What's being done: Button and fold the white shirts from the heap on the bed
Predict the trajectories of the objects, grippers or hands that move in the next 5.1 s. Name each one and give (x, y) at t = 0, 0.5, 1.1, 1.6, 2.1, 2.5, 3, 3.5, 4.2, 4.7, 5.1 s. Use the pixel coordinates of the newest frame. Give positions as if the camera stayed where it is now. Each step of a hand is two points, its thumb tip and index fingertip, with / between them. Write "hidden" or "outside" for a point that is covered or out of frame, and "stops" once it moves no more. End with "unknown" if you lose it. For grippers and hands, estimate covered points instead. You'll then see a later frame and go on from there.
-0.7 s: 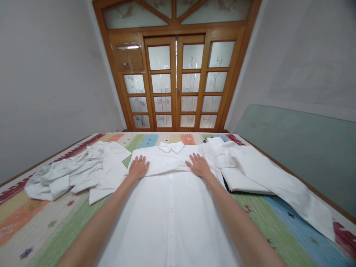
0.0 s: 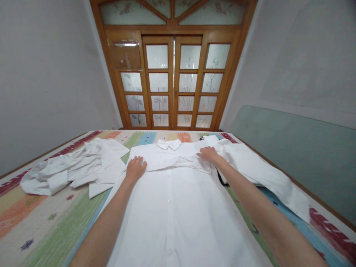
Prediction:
left hand: (144, 162)/(144, 160) (144, 162)/(144, 159) (155, 162)/(155, 157) (163, 167)/(164, 161) (176, 163)/(174, 157) (178, 159)/(182, 160) (186, 162)/(189, 159) (182, 161)/(185, 160) (157, 159)/(156, 154) (145, 159)/(143, 153) (145, 156)/(141, 151)
right hand: (198, 154)/(201, 154) (205, 147)/(204, 146) (184, 157)/(183, 155) (185, 162)/(183, 159) (188, 162)/(183, 159) (190, 162)/(184, 158) (189, 160)/(186, 160) (189, 161)/(185, 161) (189, 160)/(186, 156) (184, 163)/(181, 157) (181, 166)/(177, 160)

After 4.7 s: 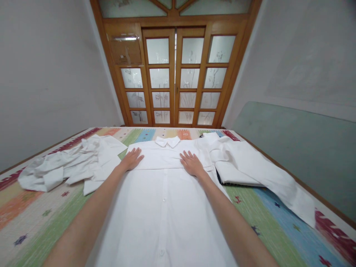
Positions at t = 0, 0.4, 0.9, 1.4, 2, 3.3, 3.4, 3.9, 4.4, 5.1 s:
left hand: (142, 156)/(140, 150) (142, 153)/(139, 148) (142, 151)/(139, 148) (146, 153)/(146, 149) (149, 155)/(144, 148) (174, 162)/(167, 151) (178, 162)/(172, 152) (160, 155)/(161, 150) (146, 153)/(146, 148) (185, 160)/(185, 154)
right hand: (181, 161)/(179, 155) (179, 165)/(174, 158) (171, 161)/(171, 156) (157, 162)/(161, 155) (170, 156)/(178, 150) (187, 157)/(193, 151) (187, 157)/(193, 151) (187, 158)/(193, 151) (191, 157)/(193, 151) (191, 157)/(193, 151)

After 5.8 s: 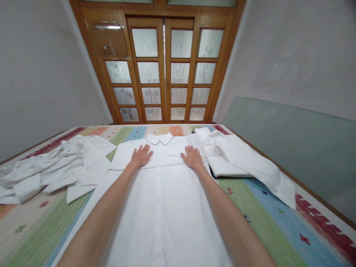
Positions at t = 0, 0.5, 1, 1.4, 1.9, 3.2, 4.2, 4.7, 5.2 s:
left hand: (152, 151)/(149, 146) (169, 156)/(161, 147) (165, 153)/(161, 148) (172, 155)/(174, 152) (165, 155)/(171, 154) (132, 154)/(132, 149) (128, 148)/(125, 147) (127, 146)/(123, 143) (168, 154)/(165, 148)

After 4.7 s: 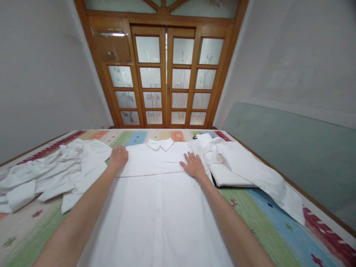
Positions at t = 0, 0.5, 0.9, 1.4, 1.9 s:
left hand: (128, 152)/(124, 148) (169, 161)/(166, 154) (148, 159)/(143, 152) (143, 162)/(138, 155) (142, 162)/(137, 156)

